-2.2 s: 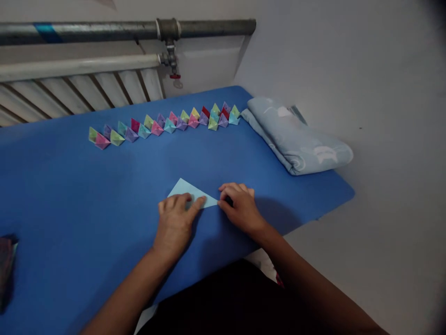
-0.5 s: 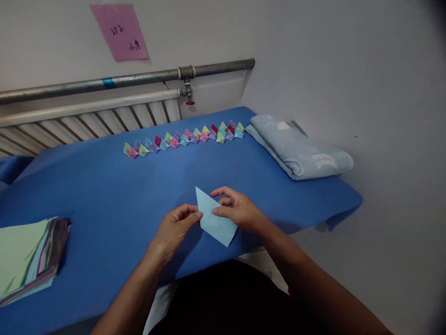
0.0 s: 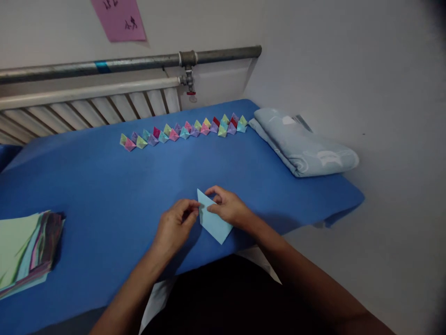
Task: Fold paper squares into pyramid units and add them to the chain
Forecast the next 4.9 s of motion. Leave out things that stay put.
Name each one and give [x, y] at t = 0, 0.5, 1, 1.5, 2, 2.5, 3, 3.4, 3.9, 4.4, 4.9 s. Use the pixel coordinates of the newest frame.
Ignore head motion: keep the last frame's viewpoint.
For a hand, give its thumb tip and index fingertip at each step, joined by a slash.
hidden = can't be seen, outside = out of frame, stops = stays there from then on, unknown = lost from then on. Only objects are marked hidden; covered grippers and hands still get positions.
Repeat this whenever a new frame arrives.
light blue folded paper: [214, 218] [213, 218] [213, 215] [213, 213] [209, 208] stops
left hand: [198, 210]/[202, 206] [206, 229]/[211, 222] [209, 229]/[214, 224] [209, 226]/[212, 223] [209, 221]/[211, 223] [208, 220]/[209, 224] [208, 220]/[209, 224] [207, 218]/[208, 223] [207, 217]/[206, 224] [202, 222]/[219, 216] [194, 234]/[209, 222]
right hand: [208, 208]/[204, 197] [230, 217]/[221, 207] [238, 221]/[227, 216] [233, 218]/[226, 216] [232, 212]/[230, 214] [232, 210]/[232, 213] [232, 211]/[231, 213] [230, 209]/[233, 212] [231, 210]/[234, 212] [237, 211]/[231, 206] [231, 231]/[223, 215]

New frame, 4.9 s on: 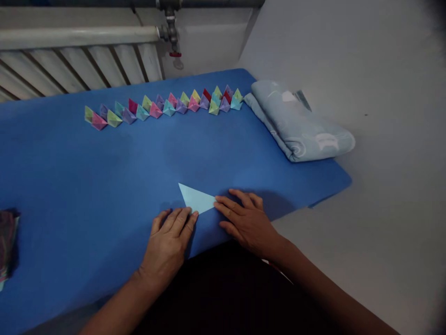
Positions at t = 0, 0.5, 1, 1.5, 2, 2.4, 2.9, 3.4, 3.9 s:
light blue folded paper: [197, 199] [199, 200] [204, 209] [202, 202] [201, 217] [206, 221] [200, 206] stops
left hand: [181, 227]/[199, 212] [183, 231]/[195, 216] [186, 228]/[194, 217] [184, 214]/[184, 205] [186, 216]/[189, 221] [189, 219]/[190, 224] [202, 209]/[193, 192] [192, 208]/[191, 194] [187, 206]/[190, 197]
right hand: [222, 221]/[214, 204] [213, 204]/[215, 202] [218, 213]/[218, 216] [214, 214]/[216, 214] [210, 199]/[207, 196] [206, 210]/[202, 202] [202, 202]/[191, 192] [202, 200]/[193, 193] [207, 199]/[197, 195]

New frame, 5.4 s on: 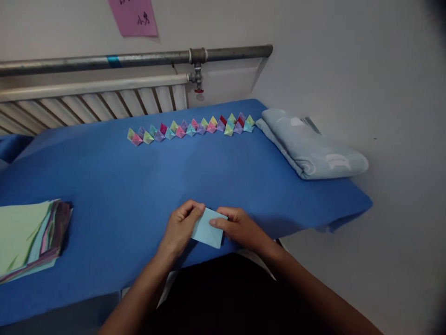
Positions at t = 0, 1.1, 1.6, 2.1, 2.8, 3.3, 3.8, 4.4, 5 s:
light blue folded paper: [208, 228] [206, 211] [205, 210] stops
left hand: [205, 203]/[202, 216] [199, 207]/[206, 209] [198, 220]/[203, 211] [198, 219]/[199, 214] [197, 216]/[200, 212] [194, 213]/[197, 212] [192, 209]/[193, 212] stops
right hand: [210, 222]/[217, 228] [212, 205]/[206, 205] [219, 216]/[208, 207] [216, 220]/[208, 208] [213, 215]/[208, 208] [217, 207]/[211, 206] [216, 203]/[215, 206] stops

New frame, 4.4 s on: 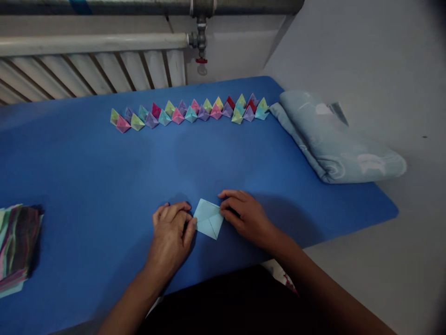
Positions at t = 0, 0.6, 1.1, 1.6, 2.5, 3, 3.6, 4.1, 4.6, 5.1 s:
left hand: [192, 217]/[193, 223] [192, 216]/[193, 223] [192, 216]/[193, 222] [193, 215]/[191, 222] [184, 223]/[206, 213] [190, 229]/[205, 214] [182, 239]/[196, 219] [201, 232]/[206, 220] [199, 231]/[202, 227] [198, 228]/[202, 225]
right hand: [223, 208]/[221, 213] [221, 208]/[220, 212] [221, 206]/[222, 212] [221, 204]/[223, 212] [235, 205]/[229, 204] [214, 240]/[208, 219] [219, 235]/[216, 215] [221, 228]/[215, 216] [223, 224]/[215, 215] [211, 221]/[204, 220]

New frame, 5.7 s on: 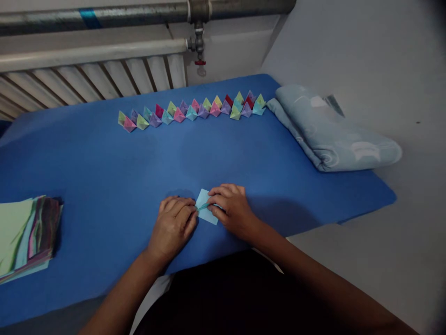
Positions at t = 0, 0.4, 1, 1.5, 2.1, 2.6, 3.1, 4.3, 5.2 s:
light blue folded paper: [206, 207] [205, 207] [206, 206] [205, 206] [208, 206] [210, 204] [206, 203] [209, 175] [202, 171]
left hand: [196, 211]/[198, 211] [194, 208]/[196, 210] [195, 206]/[194, 209] [194, 206]/[192, 210] [194, 219]/[206, 209] [194, 217]/[206, 201] [192, 226]/[204, 211] [202, 181]/[192, 181] [194, 160]/[192, 173]
right hand: [208, 205]/[205, 205] [206, 202]/[206, 204] [205, 201]/[207, 204] [206, 201]/[209, 203] [206, 196]/[209, 199] [203, 184]/[206, 185] [206, 217]/[200, 205] [239, 191]/[235, 184] [199, 169]/[196, 169]

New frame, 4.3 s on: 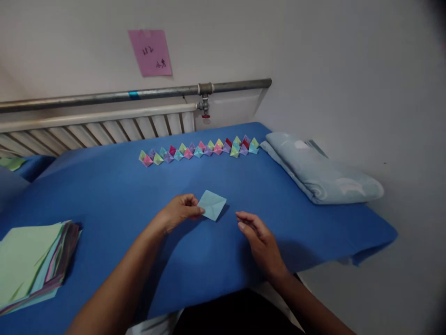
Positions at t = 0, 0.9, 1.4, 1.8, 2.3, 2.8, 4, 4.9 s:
light blue folded paper: [212, 205] [206, 202] [203, 207] [204, 216] [206, 223] [207, 221] stops
left hand: [206, 211]/[197, 210] [200, 192]/[198, 203] [202, 210]/[195, 213] [201, 218]/[198, 221] [196, 229]/[202, 225] [198, 229]/[201, 226] [198, 218]/[194, 224] [198, 217]/[195, 223]
right hand: [239, 220]/[235, 214] [204, 199]/[201, 200] [204, 206]/[208, 212] [206, 216]/[205, 221] [209, 226]/[205, 224] [219, 225]/[216, 225] [219, 217]/[222, 225] [217, 223]/[204, 224]

